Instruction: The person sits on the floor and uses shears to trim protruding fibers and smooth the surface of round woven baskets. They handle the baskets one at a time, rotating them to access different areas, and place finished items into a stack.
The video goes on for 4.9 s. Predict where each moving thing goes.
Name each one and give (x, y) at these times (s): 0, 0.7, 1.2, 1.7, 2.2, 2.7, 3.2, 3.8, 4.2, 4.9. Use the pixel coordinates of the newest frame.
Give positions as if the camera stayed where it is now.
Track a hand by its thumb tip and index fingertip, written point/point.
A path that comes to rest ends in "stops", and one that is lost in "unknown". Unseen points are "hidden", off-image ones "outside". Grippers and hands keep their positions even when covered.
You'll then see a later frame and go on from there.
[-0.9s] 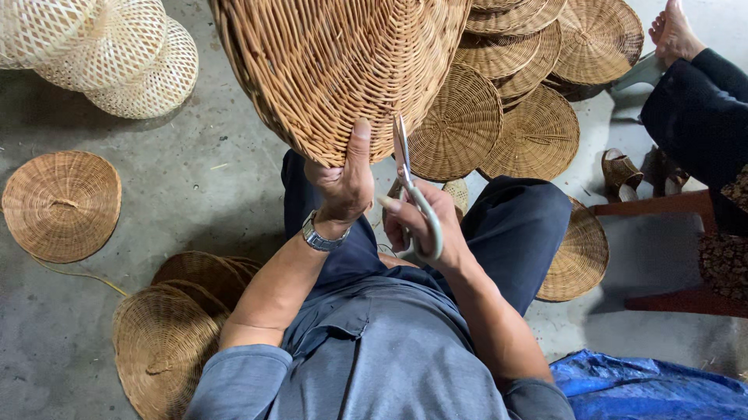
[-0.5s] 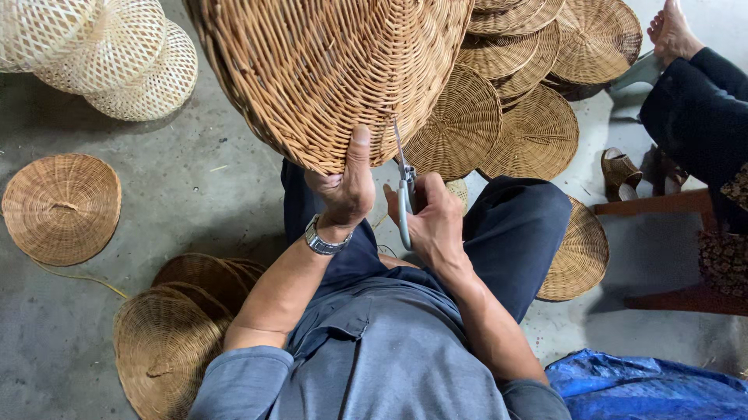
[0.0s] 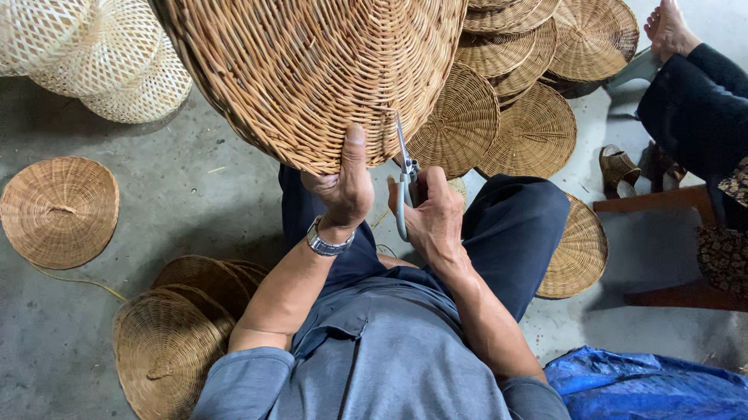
large round wicker lid: (327, 64) (331, 65) (358, 66) (390, 74) (401, 76) (412, 78) (406, 77) (401, 76) (390, 75) (444, 98)
gray-handled metal shears: (408, 171) (405, 171) (416, 193) (411, 190) (407, 186) (401, 196) (401, 190) (400, 187) (447, 234) (577, 142)
left hand: (355, 132)/(348, 117) (356, 134)/(350, 118) (334, 125)/(325, 104) (330, 123)/(319, 99) (332, 125)/(323, 104) (336, 126)/(318, 99) (334, 124)/(321, 99) (333, 122)/(322, 98) (317, 113)/(309, 86) (371, 135)/(288, 88)
right hand: (391, 184)/(418, 185) (392, 184)/(417, 192) (407, 223)/(414, 221) (417, 216)/(400, 221) (421, 211)/(398, 220) (402, 221)/(388, 226) (398, 215)/(393, 217) (390, 212)/(399, 221) (447, 212)/(445, 205) (532, 142)/(544, 124)

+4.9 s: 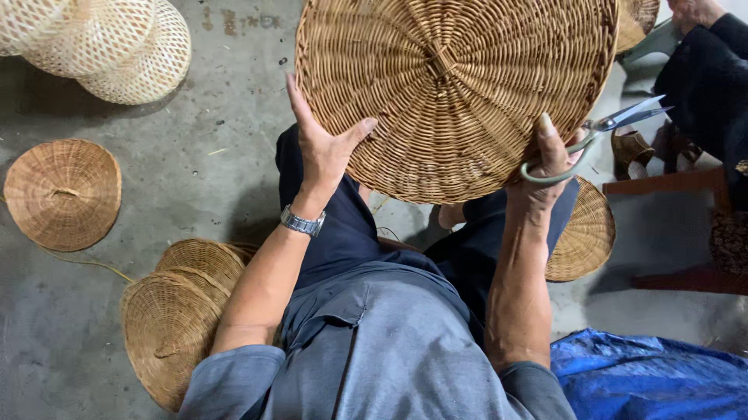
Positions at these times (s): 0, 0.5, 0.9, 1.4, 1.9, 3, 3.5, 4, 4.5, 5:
large round wicker lid: (451, 82) (452, 88) (444, 89) (450, 110) (452, 120) (493, 72) (438, 65) (446, 60) (416, 54) (378, 48)
gray-handled metal shears: (596, 128) (599, 140) (592, 149) (625, 143) (657, 109) (635, 124) (638, 119) (390, 179) (448, 162) (426, 168)
left hand: (373, 122)/(286, 73) (375, 138)/(277, 93) (377, 147)/(273, 106) (316, 61)/(280, 2) (385, 47)/(382, 40) (314, 81)/(326, 79) (342, 73)/(354, 59) (356, 83)/(370, 65) (331, 84)/(347, 76) (333, 95)/(345, 77)
right hand: (546, 128)/(560, 109) (545, 137)/(560, 114) (541, 148)/(551, 128) (558, 166)/(577, 134) (588, 140)/(612, 98) (591, 120)/(599, 101) (590, 121)/(611, 110) (406, 175)/(415, 126) (418, 182)/(462, 164) (419, 186)/(446, 175)

